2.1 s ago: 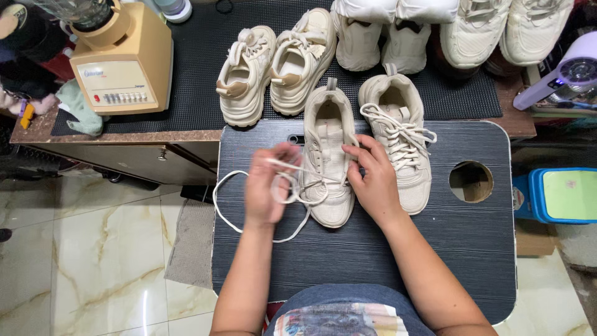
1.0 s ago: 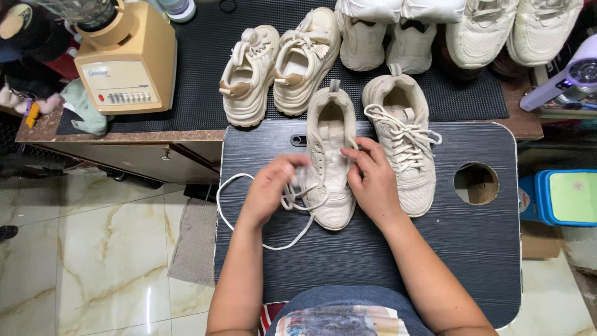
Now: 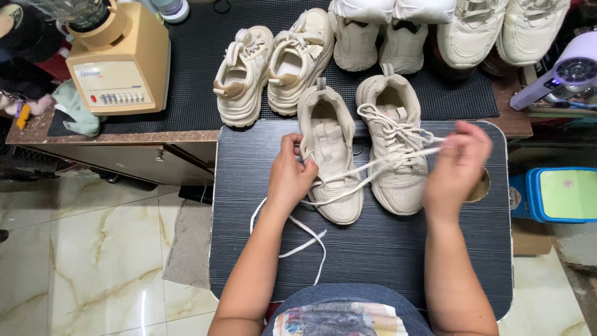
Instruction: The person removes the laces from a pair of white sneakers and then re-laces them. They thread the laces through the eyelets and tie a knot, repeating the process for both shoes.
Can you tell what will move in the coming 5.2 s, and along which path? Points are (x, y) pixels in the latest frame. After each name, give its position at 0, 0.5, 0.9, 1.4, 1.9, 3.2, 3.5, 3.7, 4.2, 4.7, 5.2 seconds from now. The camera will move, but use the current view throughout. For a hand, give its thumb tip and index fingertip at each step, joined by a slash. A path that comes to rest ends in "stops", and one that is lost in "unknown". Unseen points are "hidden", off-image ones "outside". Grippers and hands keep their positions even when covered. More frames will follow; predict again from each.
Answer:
off-white sneaker: (329, 155) (330, 157) (329, 154) (328, 154) (327, 153) (332, 152) (338, 146) stops
off-white sneaker: (393, 143) (393, 143) (393, 143) (393, 143) (393, 143) (393, 143) (393, 143) (393, 143) (410, 143) (391, 156) (385, 159)
white shoelace: (340, 187) (352, 182) (346, 189) (372, 175) (325, 183) (386, 191) (473, 202) (507, 207) (475, 208) (449, 242) (449, 191)
white shoelace: (396, 135) (396, 135) (396, 135) (396, 135) (396, 135) (396, 135) (396, 135) (396, 135) (396, 135) (388, 158) (384, 162)
left hand: (312, 161)/(299, 139) (314, 162)/(302, 139) (314, 161)/(301, 140) (313, 162)/(301, 141) (314, 163)/(301, 141) (332, 169)/(312, 137) (444, 244)/(450, 186) (454, 246)/(467, 198) (404, 158)/(396, 117) (366, 154)/(381, 133) (363, 154)/(369, 138)
right hand: (449, 132)/(448, 136) (382, 158)/(379, 154) (368, 169)/(364, 158) (416, 138)/(412, 145) (341, 178)/(339, 175) (416, 197)/(409, 187) (479, 193)/(471, 189) (516, 187)/(515, 182) (446, 175)/(462, 147) (417, 208)/(415, 177) (433, 146)/(421, 120)

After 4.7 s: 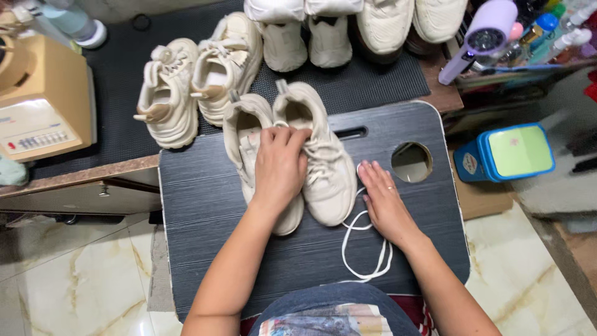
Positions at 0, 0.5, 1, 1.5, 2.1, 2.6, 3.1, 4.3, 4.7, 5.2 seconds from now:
off-white sneaker: (318, 154) (310, 159) (304, 163) (315, 171) (310, 173) (313, 174) (313, 175) (308, 184) stops
white shoelace: (366, 238) (365, 183) (384, 173) stops
white shoelace: (319, 155) (313, 161) (306, 165) (322, 173) (329, 169) (315, 173) (316, 174) (324, 171) (324, 181) (315, 183)
left hand: (300, 154)/(309, 131) (295, 156)/(296, 139) (288, 164)/(285, 156) (315, 184)/(307, 163) (303, 170)/(300, 160) (312, 172)/(307, 164) (311, 172)/(307, 167) (284, 166)/(280, 158) (292, 180)/(290, 181) (272, 170)/(270, 172)
right hand: (368, 194)/(358, 165) (371, 131)/(353, 108) (315, 172)/(321, 163) (340, 169)/(340, 164) (439, 147)/(441, 144) (324, 172)/(330, 163) (321, 177)/(322, 173) (354, 169)/(351, 170) (349, 168)/(350, 177) (364, 169)/(357, 137)

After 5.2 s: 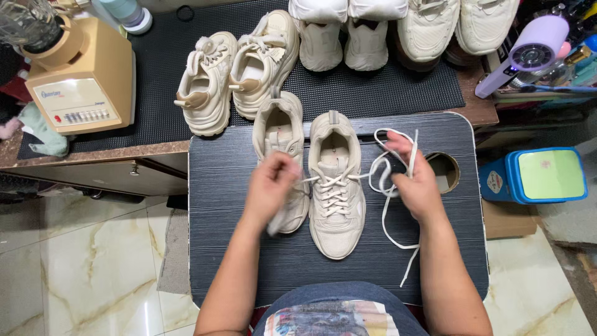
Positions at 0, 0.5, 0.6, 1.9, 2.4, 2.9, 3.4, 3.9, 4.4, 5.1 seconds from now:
off-white sneaker: (336, 186) (335, 184) (335, 184) (334, 165) (337, 165) (338, 164) (334, 165) (340, 164) stops
white shoelace: (340, 184) (335, 189) (334, 187) (336, 172) (338, 171) (334, 170) (332, 174) (339, 168) (330, 174) (332, 173)
left hand: (301, 166)/(297, 168) (330, 175)/(326, 173) (327, 174)/(324, 174) (338, 161)/(336, 157) (333, 167)/(326, 151) (311, 144)/(315, 145) (320, 157)/(320, 144) (317, 152)/(315, 151) stops
right hand: (391, 174)/(387, 142) (346, 175)/(341, 164) (349, 173)/(344, 164) (352, 159)/(350, 155) (355, 154)/(353, 150) (356, 154)/(352, 149) (341, 162)/(340, 148) (371, 146)/(367, 150) (332, 155)/(331, 154) (335, 154)/(334, 156)

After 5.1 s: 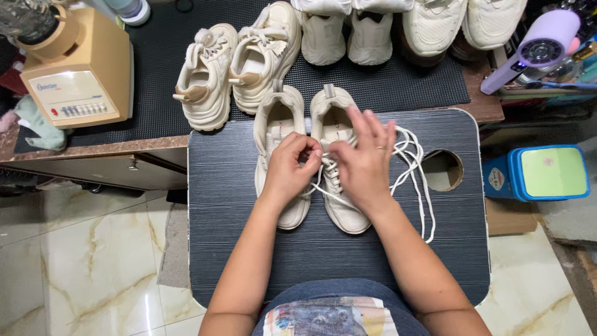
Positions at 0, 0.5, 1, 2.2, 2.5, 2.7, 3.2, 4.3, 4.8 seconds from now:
white shoelace: (332, 171) (343, 171) (343, 180) (339, 173) (339, 173) (339, 173) (328, 170) (321, 176) (334, 176)
left hand: (319, 154)/(317, 150) (319, 159)/(326, 155) (337, 168)/(332, 164) (325, 168)/(320, 166) (338, 167)/(331, 158) (332, 165)/(329, 159) (289, 150)/(296, 158) (274, 155)/(275, 158) (328, 158)/(318, 134)
right hand: (335, 152)/(334, 154) (376, 159)/(368, 145) (350, 156)/(356, 147) (352, 154)/(355, 146) (352, 155)/(354, 146) (351, 155)/(355, 146) (352, 155)/(354, 148) (364, 153)/(353, 152) (352, 161)/(350, 149)

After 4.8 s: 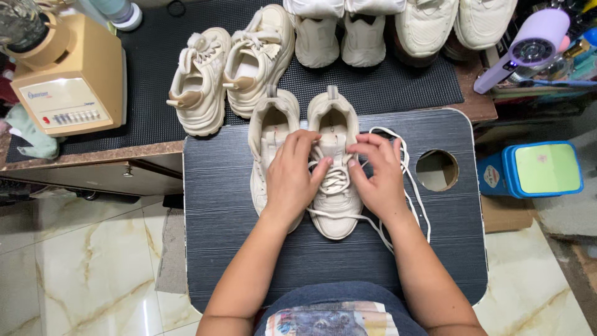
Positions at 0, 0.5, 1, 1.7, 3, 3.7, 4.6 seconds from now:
white shoelace: (334, 179) (321, 185) (318, 184) (319, 181) (339, 175) (331, 190) (327, 191)
left hand: (328, 161)/(317, 138) (311, 162)/(314, 137) (311, 161)/(313, 141) (310, 162)/(316, 146) (306, 162)/(312, 146) (330, 158)/(324, 150) (327, 159)/(322, 155)
right hand: (351, 164)/(350, 152) (323, 173)/(324, 166) (319, 171)/(316, 165) (329, 169)/(317, 160) (419, 133)/(420, 137) (339, 176)/(339, 161) (350, 174)/(351, 169)

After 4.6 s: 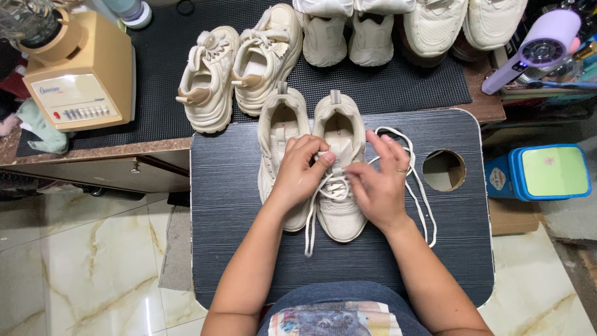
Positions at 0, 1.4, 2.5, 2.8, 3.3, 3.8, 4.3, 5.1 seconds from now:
white shoelace: (332, 188) (334, 182) (343, 181) (343, 183) (344, 188) (352, 180) (338, 184) (345, 183)
left hand: (333, 156)/(328, 152) (332, 153)/(326, 149) (334, 170)/(327, 141) (327, 197)/(337, 191) (342, 181)/(338, 177) (354, 180)/(347, 172) (326, 170)/(320, 171) (340, 179)/(337, 166)
right hand: (355, 171)/(357, 167) (349, 170)/(351, 166) (374, 169)/(373, 159) (357, 166)/(348, 150) (354, 166)/(354, 154) (369, 161)/(360, 156) stops

